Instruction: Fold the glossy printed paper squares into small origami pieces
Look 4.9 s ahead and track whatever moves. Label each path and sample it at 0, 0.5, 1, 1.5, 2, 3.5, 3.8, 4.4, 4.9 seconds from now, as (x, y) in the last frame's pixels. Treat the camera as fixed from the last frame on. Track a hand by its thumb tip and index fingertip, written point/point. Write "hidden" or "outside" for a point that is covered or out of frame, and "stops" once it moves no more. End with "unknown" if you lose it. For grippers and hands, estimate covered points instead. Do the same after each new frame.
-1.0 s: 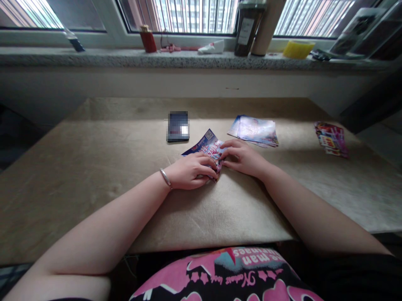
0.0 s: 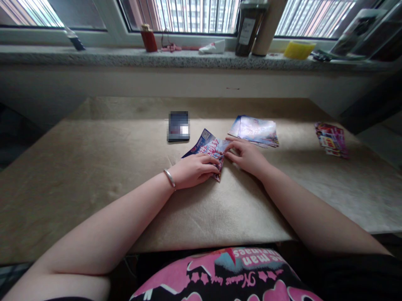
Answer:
left hand: (214, 174)/(220, 175) (211, 174)/(220, 171) (212, 174)/(221, 169) (213, 174)/(222, 166) (215, 178)/(220, 164) (210, 167)/(218, 148) (213, 162)/(213, 156) (213, 157)/(209, 156) (213, 160)/(213, 154)
right hand: (226, 153)/(225, 153) (227, 147)/(228, 148) (228, 145)/(227, 146) (230, 147)/(226, 145) (226, 147)/(227, 145) (218, 164)/(221, 165) (218, 164)/(219, 164) (217, 163)/(217, 156) (219, 156)/(216, 155)

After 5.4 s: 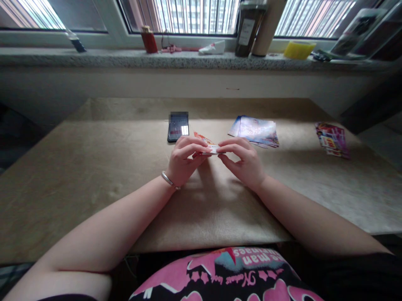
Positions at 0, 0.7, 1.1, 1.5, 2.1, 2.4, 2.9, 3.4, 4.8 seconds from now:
glossy printed paper square, blue front and orange back: (209, 146) (217, 141) (218, 142) (219, 143) (218, 144) (217, 148) (215, 155) stops
left hand: (211, 154)/(210, 152) (212, 155)/(211, 154) (211, 155)/(211, 154) (211, 155)/(211, 155) (211, 157)/(210, 158) (211, 158)/(212, 157) (213, 158)/(213, 158) (212, 158)/(212, 159) (214, 161)/(210, 164)

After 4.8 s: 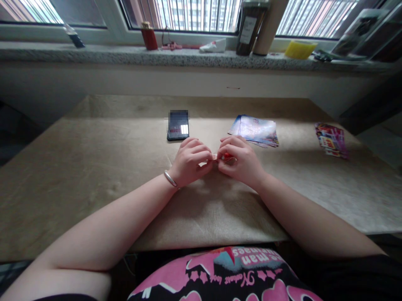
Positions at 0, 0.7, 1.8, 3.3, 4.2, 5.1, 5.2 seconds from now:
glossy printed paper square, blue front and orange back: (216, 156) (217, 157) (219, 140) (216, 142) (214, 144) (214, 152) (214, 152)
left hand: (214, 160)/(210, 163) (212, 159)/(209, 162) (202, 146)/(206, 145) (201, 148)/(207, 147) (197, 151)/(204, 148) (208, 166)/(212, 163) (209, 167)/(211, 166)
right hand: (220, 160)/(219, 161) (226, 157)/(224, 158) (228, 152)/(227, 156) (225, 152)/(224, 153) (230, 149)/(226, 146) (228, 158)/(224, 161) (227, 159)/(223, 162)

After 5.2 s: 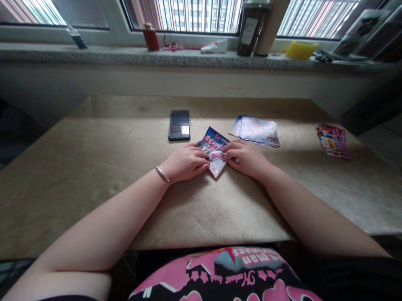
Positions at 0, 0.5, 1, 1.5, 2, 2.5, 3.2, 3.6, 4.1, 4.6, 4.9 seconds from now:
left hand: (210, 166)/(212, 166) (210, 171)/(215, 165) (212, 171)/(219, 163) (213, 173)/(219, 163) (214, 174)/(219, 166) (216, 176)/(220, 167) (216, 176)/(221, 167) (216, 175)/(224, 169) (215, 177)/(224, 169) (216, 177)/(223, 164) (213, 177)/(217, 150)
right hand: (228, 159)/(224, 162) (231, 160)/(225, 158) (226, 156)/(224, 158) (225, 155)/(224, 157) (225, 152)/(222, 150) (228, 148)/(225, 146) (227, 149)/(228, 150) (227, 148)/(227, 149) (228, 150)/(232, 143) (226, 152)/(227, 150) (224, 154)/(225, 154)

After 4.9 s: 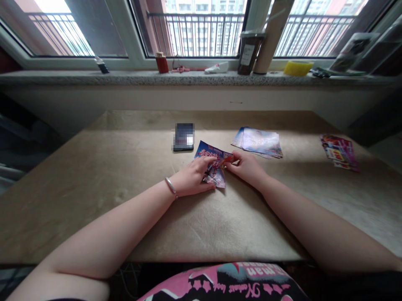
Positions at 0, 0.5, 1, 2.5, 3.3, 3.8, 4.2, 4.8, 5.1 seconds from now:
glossy printed paper square, blue front and orange back: (213, 163) (213, 166) (215, 167) (212, 163) (213, 164) (215, 162) (216, 156) stops
left hand: (213, 186)/(217, 160) (215, 181)/(214, 147) (215, 181)/(216, 147) (217, 172)/(214, 143) (215, 168)/(216, 165) (216, 166)/(217, 165) (212, 164)/(214, 162) stops

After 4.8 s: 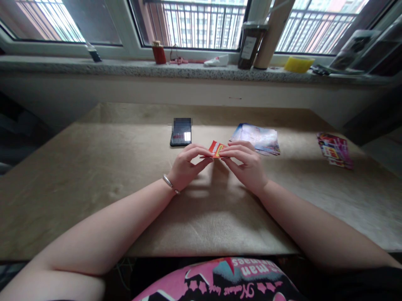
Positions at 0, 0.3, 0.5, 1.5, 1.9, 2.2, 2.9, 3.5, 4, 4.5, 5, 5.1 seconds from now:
glossy printed paper square, blue front and orange back: (217, 150) (217, 150) (217, 151) (216, 153) (216, 156) (216, 157) (215, 159) (215, 160) (216, 158) (217, 156) (217, 153) (217, 152)
left hand: (212, 160)/(213, 157) (211, 159)/(211, 157) (212, 159)/(212, 156) (214, 162)/(211, 163) (216, 164)/(213, 165) (215, 163)/(212, 165) (214, 165)/(211, 168) (213, 166)/(211, 168) (212, 164)/(209, 167) (209, 160)/(207, 160) (205, 155)/(205, 155) (204, 153)/(205, 154)
right hand: (224, 158)/(218, 158) (223, 159)/(220, 158) (223, 159)/(221, 158) (223, 160)/(220, 161) (220, 163)/(218, 166) (221, 163)/(218, 164) (220, 166)/(216, 166) (222, 164)/(219, 166) (226, 162)/(223, 164) (227, 159)/(224, 160) (228, 156)/(227, 159) (228, 156)/(227, 158)

